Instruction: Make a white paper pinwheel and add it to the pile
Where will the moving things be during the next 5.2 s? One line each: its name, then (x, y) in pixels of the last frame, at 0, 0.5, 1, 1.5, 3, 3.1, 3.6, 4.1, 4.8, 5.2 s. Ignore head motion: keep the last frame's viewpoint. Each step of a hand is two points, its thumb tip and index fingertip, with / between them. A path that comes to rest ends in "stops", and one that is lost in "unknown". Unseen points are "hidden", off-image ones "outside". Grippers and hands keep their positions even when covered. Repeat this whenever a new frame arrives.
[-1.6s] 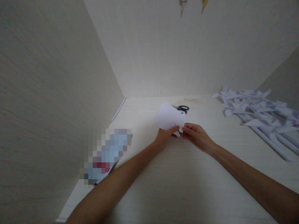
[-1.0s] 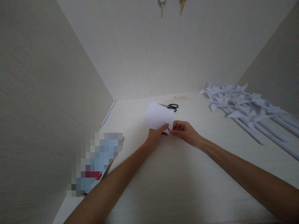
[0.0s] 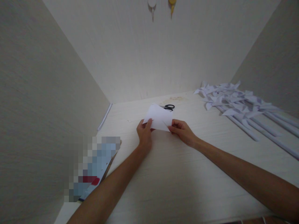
white paper square for a pinwheel: (158, 118) (168, 120) (160, 116) (159, 116) (162, 115) (161, 115) (158, 116) (157, 116) (160, 115) (162, 117)
left hand: (153, 119)/(152, 119) (169, 129)/(167, 128) (164, 124)/(161, 126) (164, 124)/(162, 123) (167, 126)/(163, 125) (167, 126)/(164, 125) (164, 124)/(161, 122) (164, 124)/(161, 122) (165, 124)/(162, 124) (153, 119)/(152, 120)
right hand: (167, 128)/(171, 130) (174, 120)/(175, 121) (168, 126)/(169, 129) (167, 127)/(168, 131) (166, 133)/(167, 132) (167, 133)/(167, 132) (166, 133)/(167, 132) (166, 134)/(169, 133) (165, 131)/(166, 132) (167, 127)/(168, 132)

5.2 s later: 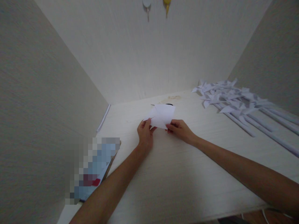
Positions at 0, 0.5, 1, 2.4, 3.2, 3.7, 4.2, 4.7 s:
left hand: (152, 119)/(150, 120) (163, 125)/(162, 125) (163, 124)/(163, 125) (162, 123)/(160, 121) (162, 123)/(160, 121) (164, 124)/(160, 119) (154, 119)/(153, 119) (165, 125)/(161, 117)
right hand: (165, 126)/(167, 131) (175, 113)/(175, 117) (165, 126)/(166, 132) (164, 135)/(162, 132) (163, 132)/(164, 134) (162, 132)/(164, 135) (166, 125)/(168, 128) (171, 117)/(174, 120)

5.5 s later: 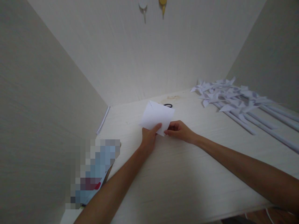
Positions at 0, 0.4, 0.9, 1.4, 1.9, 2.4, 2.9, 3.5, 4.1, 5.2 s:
white paper square for a pinwheel: (157, 118) (156, 117) (156, 117) (155, 117) (157, 118) (158, 118) (159, 118) (161, 119) (163, 121) (164, 126)
left hand: (161, 123)/(157, 117) (161, 123)/(155, 115) (161, 123)/(154, 115) (159, 122)/(154, 115) (161, 122)/(158, 117) (157, 120)/(154, 117) (161, 122)/(160, 120) (162, 122)/(161, 119) (158, 122)/(160, 122) (165, 126)/(162, 124)
right hand: (165, 134)/(164, 133) (164, 135)/(165, 135) (164, 135)/(165, 135) (166, 131)/(169, 125) (166, 129)/(164, 128) (165, 130)/(166, 130) (166, 124)/(166, 124) (166, 123)/(168, 124) stops

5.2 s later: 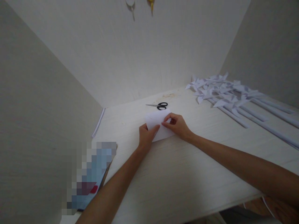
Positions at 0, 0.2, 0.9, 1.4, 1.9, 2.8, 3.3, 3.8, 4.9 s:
white paper square for a pinwheel: (159, 125) (160, 125) (171, 133) (172, 135) (165, 130) (162, 129) (163, 128) (165, 128) (166, 130)
left hand: (160, 125)/(158, 124) (160, 125)/(158, 123) (166, 131)/(166, 126) (171, 137)/(167, 129) (165, 130)/(161, 125) (163, 129)/(158, 126) (164, 128)/(159, 125) (166, 129)/(160, 124) (169, 130)/(162, 125)
right hand: (163, 124)/(165, 123) (163, 124)/(167, 113) (171, 130)/(164, 112) (173, 136)/(162, 113) (171, 117)/(170, 105) (171, 129)/(172, 130) (171, 124)/(173, 127) (168, 128)/(170, 130) (169, 128)/(173, 125)

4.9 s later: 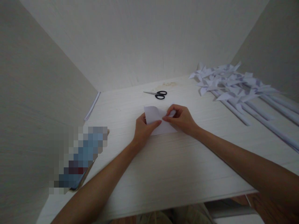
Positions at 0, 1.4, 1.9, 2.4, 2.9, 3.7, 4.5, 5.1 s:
white paper square for a pinwheel: (160, 120) (168, 129) (167, 126) (157, 115) (157, 116) (160, 118) stops
left hand: (162, 121)/(157, 114) (167, 131)/(162, 116) (165, 127)/(160, 115) (156, 116)/(147, 110) (156, 116)/(148, 110) (160, 118)/(153, 112) stops
right hand: (163, 119)/(168, 116) (169, 129)/(160, 104) (168, 125)/(162, 102) (174, 115)/(169, 100) (172, 122)/(168, 118) (162, 117)/(165, 121) (162, 117)/(165, 121) (163, 117)/(168, 114)

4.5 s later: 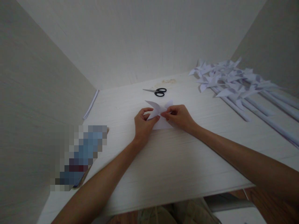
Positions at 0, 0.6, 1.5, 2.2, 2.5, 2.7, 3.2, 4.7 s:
white paper square for a pinwheel: (160, 114) (160, 115) (171, 129) (168, 123) (159, 114) (156, 112) (159, 113) (160, 114)
left hand: (160, 116)/(154, 110) (161, 116)/(154, 110) (167, 130)/(163, 112) (165, 124)/(159, 110) (157, 115)/(148, 106) (154, 113)/(146, 105) (158, 115)/(148, 106) (160, 116)/(151, 107)
right hand: (161, 114)/(164, 119) (162, 114)/(168, 111) (169, 127)/(162, 107) (167, 121)/(164, 104) (172, 104)/(169, 93) (170, 112)/(165, 98) (164, 116)/(166, 117) (161, 114)/(164, 118)

